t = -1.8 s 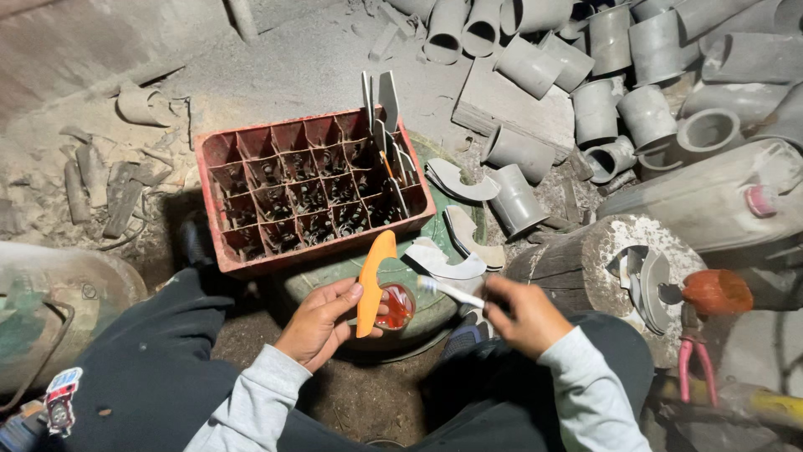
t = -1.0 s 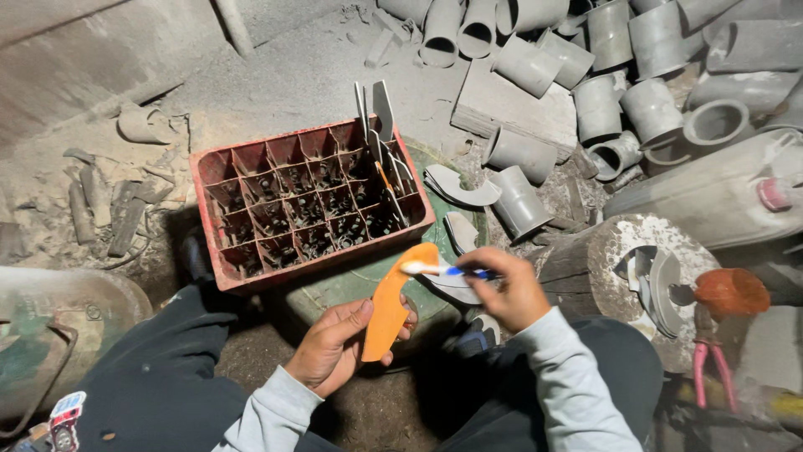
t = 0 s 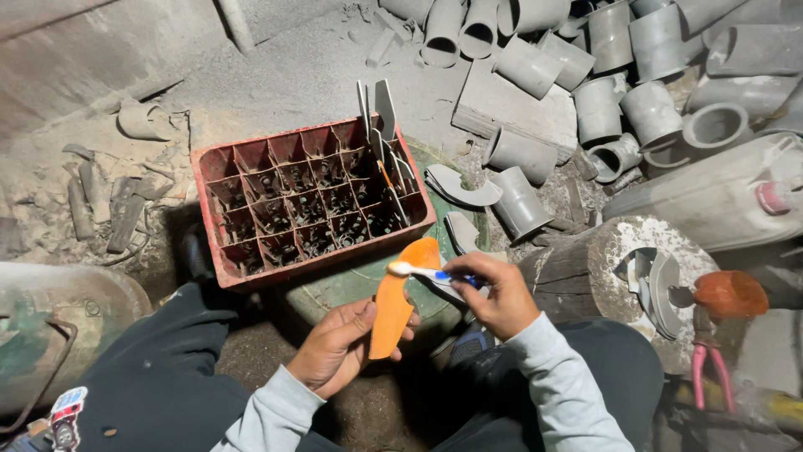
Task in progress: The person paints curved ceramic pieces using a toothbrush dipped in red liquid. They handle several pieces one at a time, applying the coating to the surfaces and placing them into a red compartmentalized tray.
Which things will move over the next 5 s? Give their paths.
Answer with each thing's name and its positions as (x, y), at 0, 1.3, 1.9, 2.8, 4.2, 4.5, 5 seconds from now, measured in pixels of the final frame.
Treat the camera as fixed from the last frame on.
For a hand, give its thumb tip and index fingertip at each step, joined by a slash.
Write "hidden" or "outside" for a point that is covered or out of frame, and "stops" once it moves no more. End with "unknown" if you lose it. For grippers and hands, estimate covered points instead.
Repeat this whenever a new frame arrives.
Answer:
white and blue toothbrush: (438, 275) (471, 245) (438, 262) (468, 233) (425, 304) (454, 317) (448, 297)
orange curved piece: (394, 296) (378, 280) (384, 276) (386, 279) (373, 280) (376, 281) (383, 284)
left hand: (370, 302)/(405, 301) (357, 301)/(391, 309) (363, 297)/(397, 306) (366, 302)/(399, 309) (360, 305)/(348, 268) (358, 308)/(348, 271) (368, 315)/(357, 276)
right hand: (457, 287)/(451, 272) (482, 261)/(478, 245) (466, 269)/(461, 253) (477, 255)/(476, 239) (447, 308)/(433, 292) (470, 326)/(465, 310) (473, 306)/(467, 294)

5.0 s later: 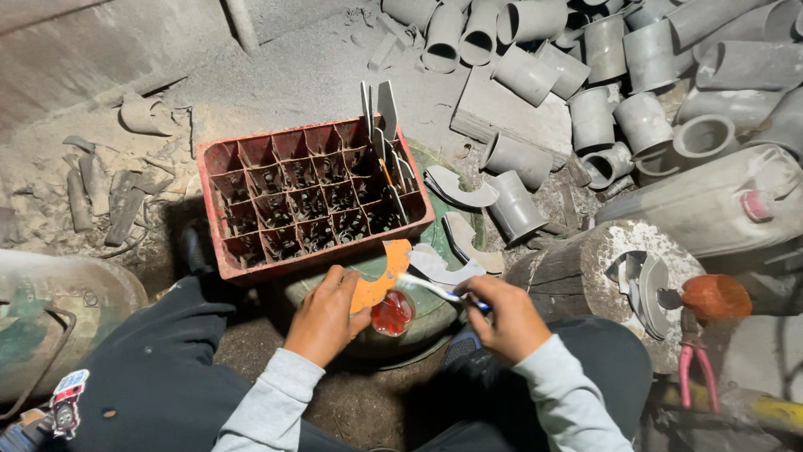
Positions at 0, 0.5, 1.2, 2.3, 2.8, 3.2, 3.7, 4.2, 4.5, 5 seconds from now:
white and blue toothbrush: (447, 295) (443, 287) (467, 264) (493, 263) (484, 279) (465, 301) (484, 270) (442, 306) (446, 296) (468, 286)
orange curved piece: (383, 282) (393, 286) (413, 298) (420, 301) (414, 295) (407, 295) (421, 299) (403, 282) (406, 284) (402, 289)
left hand: (367, 312)/(357, 274) (376, 313)/(364, 276) (380, 325)/(378, 286) (383, 330)/(383, 290) (386, 324)/(382, 285) (386, 321)/(379, 283) (393, 326)/(387, 286) (388, 315)/(372, 277) stops
right hand: (472, 305)/(466, 292) (470, 295)/(458, 281) (492, 270)/(482, 257) (511, 269)/(504, 254) (506, 290)/(501, 272) (488, 307)/(479, 293) (508, 284)/(497, 269) (466, 328)/(455, 306) (465, 319)/(454, 296) (494, 302)/(482, 283)

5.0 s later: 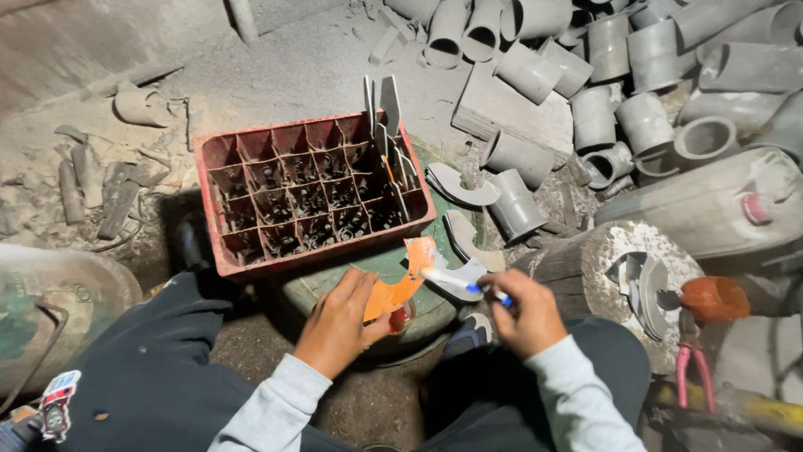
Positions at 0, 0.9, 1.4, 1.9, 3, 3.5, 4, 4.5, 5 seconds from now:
white and blue toothbrush: (468, 286) (482, 273) (480, 281) (506, 271) (450, 293) (458, 277) (454, 312) (416, 310) (433, 311)
orange curved piece: (403, 289) (415, 302) (419, 322) (429, 328) (394, 264) (405, 275) (434, 346) (361, 248) (370, 255)
left hand: (388, 316)/(374, 276) (386, 328)/(384, 287) (391, 345)/(395, 296) (394, 350)/(401, 303) (390, 305)/(405, 291) (407, 334)/(390, 282) (390, 366)/(408, 334) (352, 300)/(354, 282) (360, 302)/(360, 284)
right hand: (494, 303)/(483, 284) (511, 285)/(500, 260) (510, 283)/(496, 269) (527, 271)/(512, 256) (423, 339)/(420, 297) (440, 326)/(445, 300) (483, 348)/(479, 325) (448, 322)/(431, 302) (451, 328)/(445, 311)

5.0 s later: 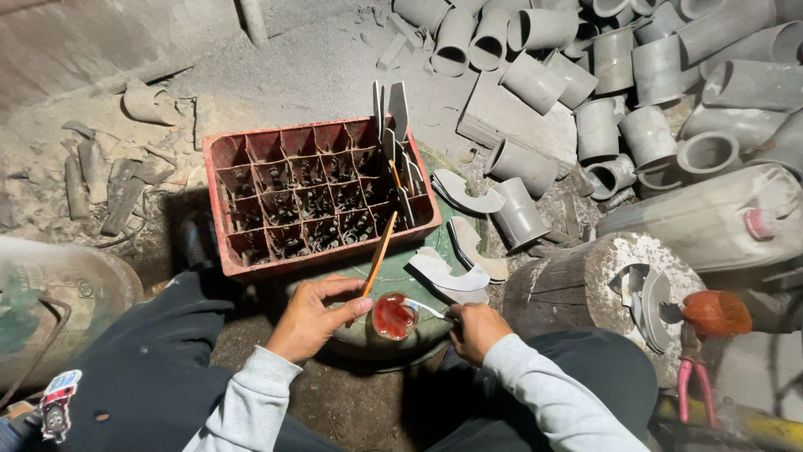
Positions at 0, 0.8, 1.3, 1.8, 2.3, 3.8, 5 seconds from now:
white and blue toothbrush: (438, 315) (445, 282) (445, 281) (494, 253) (477, 270) (514, 253) (426, 309)
orange curved piece: (379, 257) (392, 282) (401, 293) (402, 293) (399, 290) (418, 314) (397, 263)
left hand: (368, 305)/(367, 286) (373, 295)/(399, 301) (382, 308)/(412, 319) (381, 310)/(412, 319) (377, 305)/(408, 317) (392, 340)/(418, 346) (376, 300)/(374, 272)
right hand: (455, 333)/(449, 316) (474, 292)/(464, 276) (479, 284)/(465, 268) (505, 271)/(492, 254) (499, 281)/(488, 266) (525, 267)/(518, 253) (454, 320)/(440, 300)

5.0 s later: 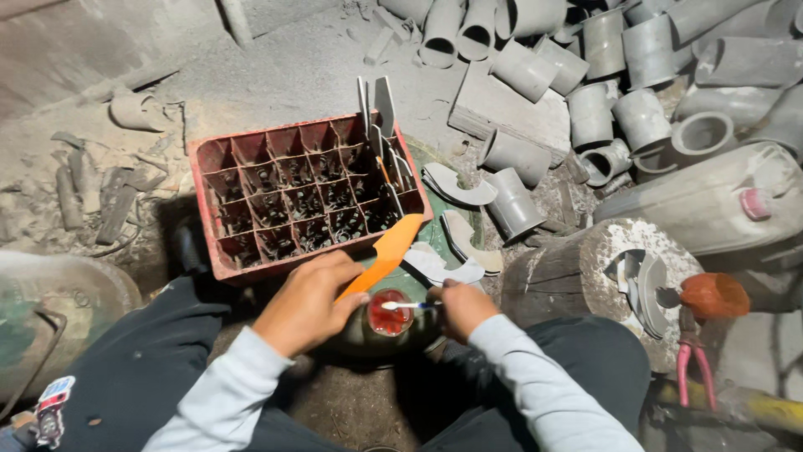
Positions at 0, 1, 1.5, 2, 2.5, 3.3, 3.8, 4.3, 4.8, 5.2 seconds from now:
white and blue toothbrush: (419, 305) (464, 301) (469, 277) (449, 296) (438, 290) (445, 283) (442, 296) (469, 268) (507, 247) (491, 205)
orange curved piece: (383, 261) (390, 275) (403, 279) (407, 280) (411, 285) (410, 285) (403, 273) (408, 282) (413, 277) (447, 268)
left hand: (363, 300)/(360, 272) (358, 303)/(358, 291) (362, 304)/(369, 296) (370, 307)/(374, 294) (366, 313)/(375, 301) (369, 310)/(376, 301) (377, 309)/(374, 293) (371, 310)/(377, 291) (388, 313)/(386, 290) (434, 312)/(433, 288)
right hand: (448, 315)/(433, 296) (493, 315)/(485, 303) (483, 293)/(472, 278) (483, 297)/(470, 283) (473, 293)/(461, 276) (471, 294)/(459, 279) (474, 298)/(466, 282) (487, 281)/(481, 268) (523, 260)/(519, 249) (466, 243)/(462, 223)

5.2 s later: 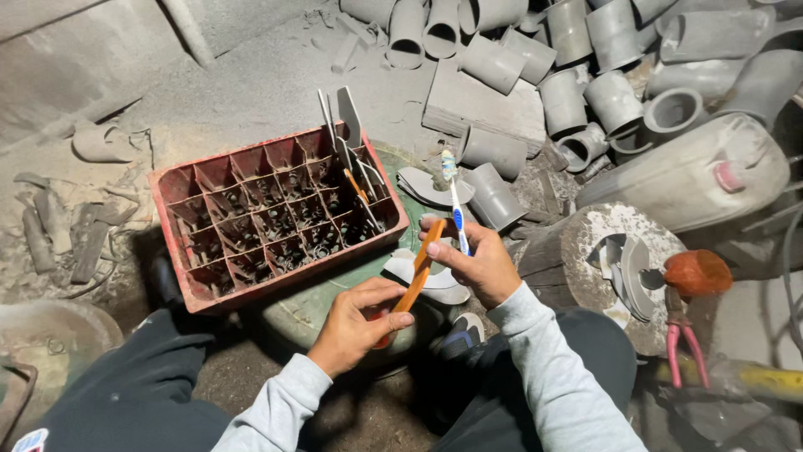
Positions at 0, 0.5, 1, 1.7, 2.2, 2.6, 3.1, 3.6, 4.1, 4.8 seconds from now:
white and blue toothbrush: (457, 207) (427, 142) (361, 168) (457, 174) (487, 200) (481, 213) (436, 233) (434, 231) (387, 314) (423, 342)
orange curved piece: (419, 274) (404, 201) (369, 203) (369, 212) stops
white curved piece: (405, 269) (405, 269) (405, 269) (411, 262) (441, 269) (433, 275) (403, 330) (338, 313) (312, 289) (313, 288)
left hand: (409, 319)/(408, 295) (368, 280)/(304, 219) (342, 274)/(324, 246) (400, 284)/(406, 278) (418, 272)/(422, 266) (405, 306)/(407, 256) (380, 326)/(393, 321) (328, 303)/(347, 299) (314, 282)/(326, 282) (316, 282)/(329, 281)
right hand: (434, 248)/(430, 227) (407, 191)/(407, 168) (369, 204)/(363, 182) (434, 209)/(435, 182) (469, 228)/(472, 207) (459, 237)/(465, 228) (423, 261)/(419, 262) (431, 252)/(421, 250) (417, 329)/(409, 310) (440, 356)/(444, 342)

